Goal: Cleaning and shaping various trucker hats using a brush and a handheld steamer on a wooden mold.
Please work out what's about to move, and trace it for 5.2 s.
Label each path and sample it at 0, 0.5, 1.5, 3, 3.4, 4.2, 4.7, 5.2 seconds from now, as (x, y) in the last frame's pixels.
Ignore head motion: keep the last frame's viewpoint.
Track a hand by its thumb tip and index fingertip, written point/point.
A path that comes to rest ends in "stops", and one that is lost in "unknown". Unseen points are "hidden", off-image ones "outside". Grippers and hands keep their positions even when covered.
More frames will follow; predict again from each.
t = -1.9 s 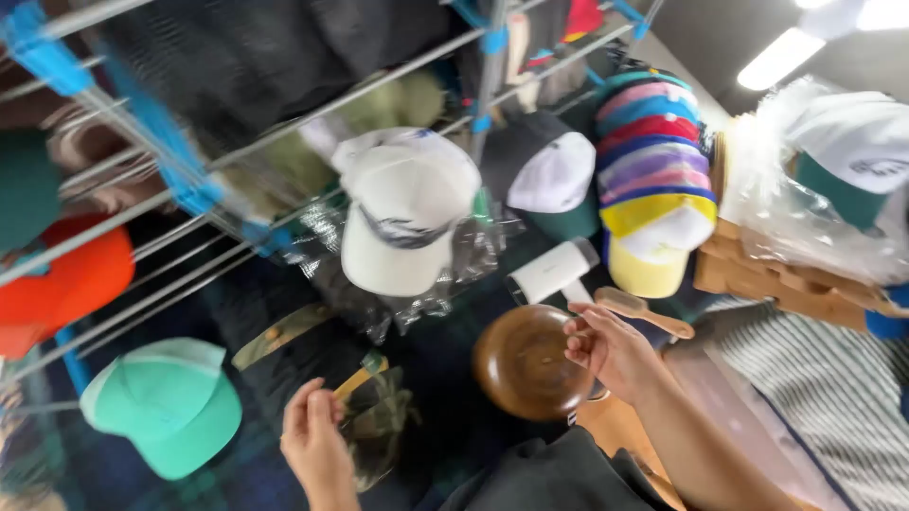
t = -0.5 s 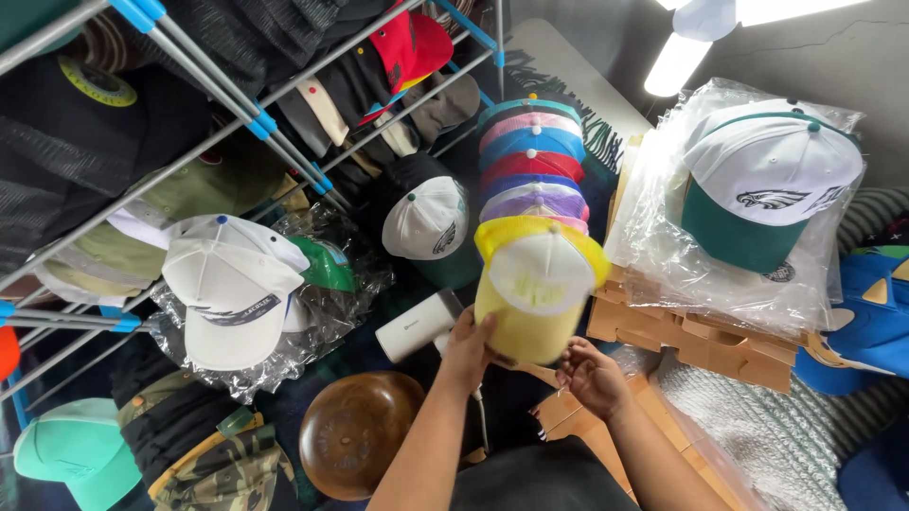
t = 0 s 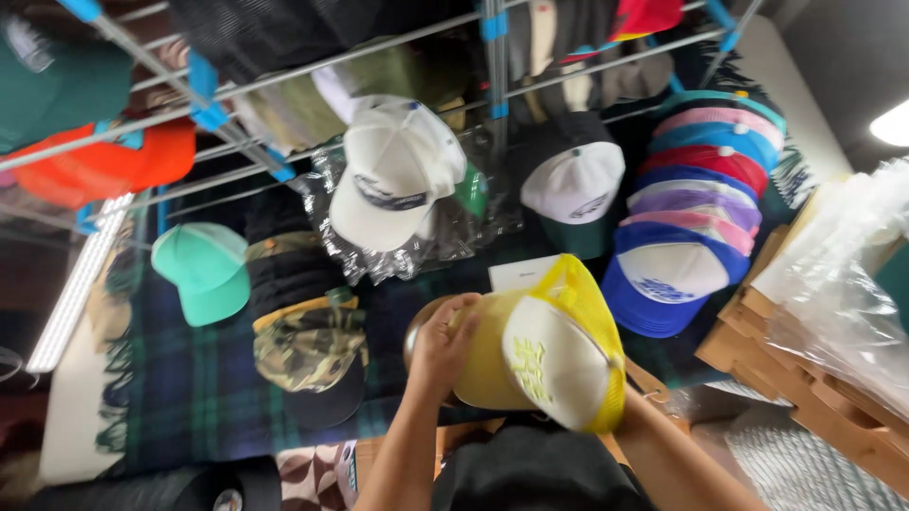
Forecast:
yellow and white trucker cap: (543, 348) (443, 380) (455, 378) (449, 387) (448, 376) (456, 363) (457, 376) (466, 371)
wooden brush: (643, 378) (643, 378) (643, 378) (410, 367) (464, 295) (402, 399) (469, 281) (523, 316)
left hand: (475, 318)/(476, 300) (396, 410)/(401, 395) (448, 428)/(446, 421) (438, 431)/(431, 400) (406, 437)/(411, 416) (444, 426)/(441, 407) (433, 413)/(427, 392) (449, 400)/(428, 371)
right hand: (566, 317)/(557, 304) (486, 289)/(482, 289) (616, 376)/(635, 345) (412, 351)/(420, 368) (474, 300)/(485, 288) (421, 403)/(412, 413) (494, 292)/(488, 279) (544, 346)/(536, 328)

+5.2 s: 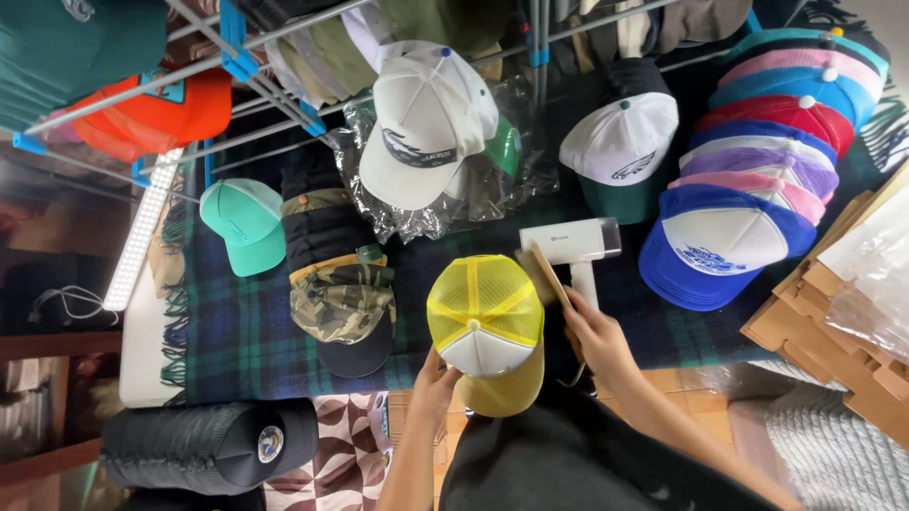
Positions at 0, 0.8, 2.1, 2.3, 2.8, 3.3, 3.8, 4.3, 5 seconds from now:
wooden brush: (550, 280) (477, 314) (548, 347) (516, 403) (531, 388) (540, 362) (466, 413) (573, 456) (551, 346)
left hand: (469, 358)/(451, 329) (450, 374)/(445, 329) (456, 378)/(461, 367) (453, 378)/(452, 379) (450, 381)/(458, 364) (452, 380)/(462, 358) (441, 365)/(458, 374) (445, 369)/(463, 376) (481, 394)/(481, 386)
right hand: (569, 311)/(563, 292) (492, 354)/(486, 327) (524, 388)/(549, 371) (490, 443)/(517, 427) (515, 419)/(539, 400) (516, 397)/(541, 379) (472, 456)/(469, 435) (555, 499)/(570, 484) (530, 396)/(552, 375)

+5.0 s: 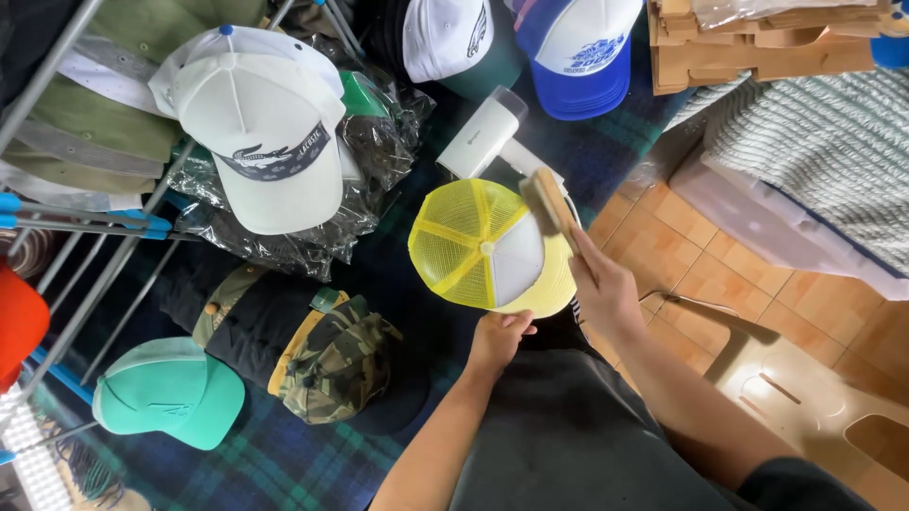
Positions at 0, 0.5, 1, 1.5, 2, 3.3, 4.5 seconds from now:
wooden brush: (555, 212) (547, 212) (565, 341) (561, 319) (544, 204) (545, 162) hidden
white handheld steamer: (483, 136) (483, 136) (483, 136) (483, 136) (483, 136) (483, 136) (524, 104)
left hand: (529, 317)/(521, 314) (532, 315)/(530, 322) (534, 316)/(530, 313) (531, 317)/(528, 315) (527, 321)/(529, 316) (495, 323)/(493, 318) (467, 323)/(452, 319)
right hand: (577, 265)/(577, 233) (558, 249)/(559, 218) (600, 375)/(583, 350) (595, 346)/(576, 327) (565, 238)/(557, 205) (582, 167)/(567, 182) (580, 161)/(566, 147)

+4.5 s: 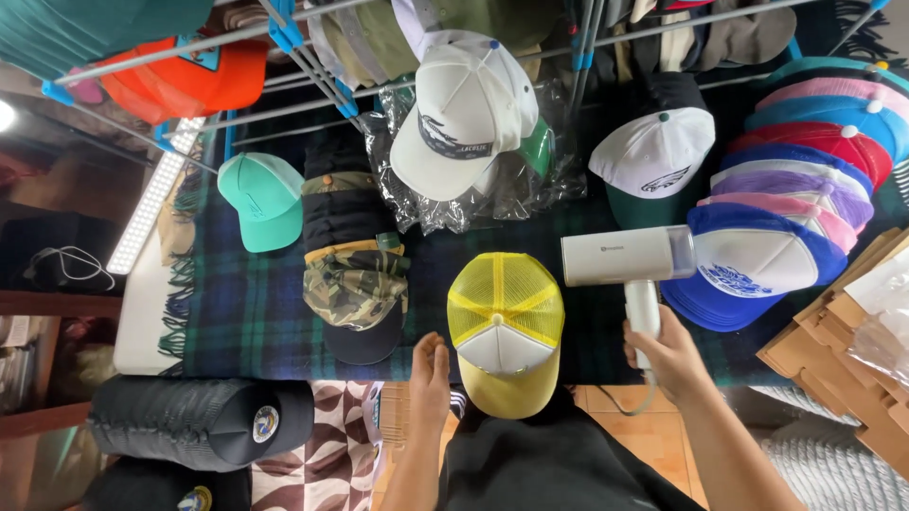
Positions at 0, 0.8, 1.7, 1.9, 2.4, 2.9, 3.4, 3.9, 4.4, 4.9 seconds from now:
white handheld steamer: (628, 258) (612, 316) (568, 199) (596, 216) (623, 281) (630, 303) (591, 244) (469, 231) (410, 245) (454, 234)
left hand: (441, 347)/(438, 334) (517, 336)/(474, 277) (517, 344)/(469, 272) (516, 344)/(467, 271) (518, 336)/(461, 271) (516, 331)/(460, 267) (528, 342)/(455, 283) (493, 367)/(443, 308) (457, 375)/(448, 322) (439, 362)/(448, 335)
right hand: (625, 334)/(630, 315) (616, 399)/(639, 360) (608, 251)/(612, 221) (631, 276)/(630, 252) (639, 343)/(644, 323) (647, 368)/(653, 336) (629, 314)/(642, 261) (520, 271)/(509, 222) (441, 263)/(438, 229) (493, 297)/(490, 247)

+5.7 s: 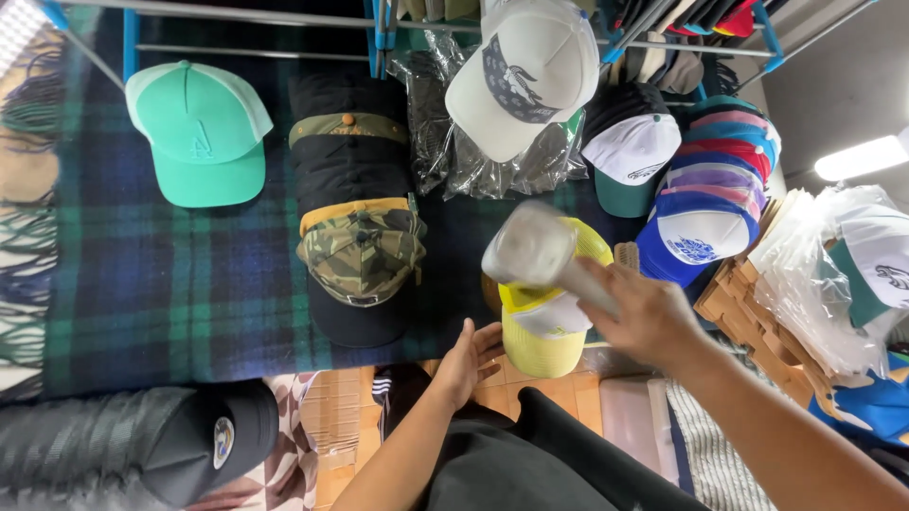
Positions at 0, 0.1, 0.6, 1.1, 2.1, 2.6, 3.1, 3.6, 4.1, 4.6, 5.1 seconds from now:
white handheld steamer: (531, 248) (551, 236) (590, 290) (691, 279) (694, 241) (656, 367) (651, 357) (570, 401) (563, 403) (657, 352) (636, 248)
left hand: (465, 319)/(500, 324) (466, 323)/(501, 323) (499, 361)/(512, 343) (522, 377)/(514, 360) (505, 331)/(486, 311) (531, 340)/(521, 341) (518, 352)/(505, 343) (506, 341)/(512, 351) (488, 319)/(498, 333) (492, 314)/(502, 327) (488, 314)/(499, 318)
right hand: (581, 305)/(577, 261) (599, 297)/(598, 249) (621, 353)/(636, 311) (694, 335)/(685, 321) (678, 290)/(669, 283) (625, 410)/(612, 407) (607, 408)/(635, 401) (537, 459)/(551, 473) (526, 458)/(547, 449) (621, 397)/(621, 388) (629, 286)/(630, 276)

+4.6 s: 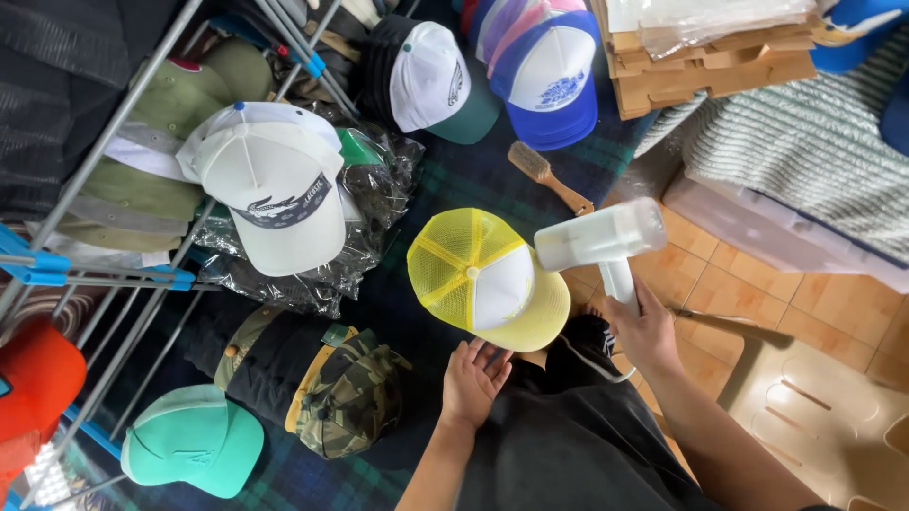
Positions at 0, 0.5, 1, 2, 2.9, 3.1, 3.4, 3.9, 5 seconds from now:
yellow and white trucker cap: (486, 278) (485, 281) (484, 283) (497, 236) (489, 259) (484, 268) (482, 271) (482, 273) (497, 268)
wooden brush: (548, 177) (540, 173) (532, 169) (472, 216) (450, 198) (547, 211) (525, 206) (482, 217) (415, 248)
white handheld steamer: (599, 236) (509, 160) (471, 165) stops
left hand: (465, 342)/(489, 330) (470, 334)/(483, 323) (470, 350)/(478, 343) (455, 245)/(419, 237) (443, 247)/(414, 241) (427, 265)/(409, 255) (429, 273)/(409, 267) (422, 294)/(414, 282) (521, 331)/(515, 330)
right hand: (612, 300)/(611, 283) (537, 195)/(535, 178) (527, 174)/(522, 170) (504, 206)/(486, 200) (476, 187)/(461, 186) (573, 212)/(556, 202) (558, 222)/(542, 204) (514, 222)/(489, 206) (394, 253)/(403, 251)

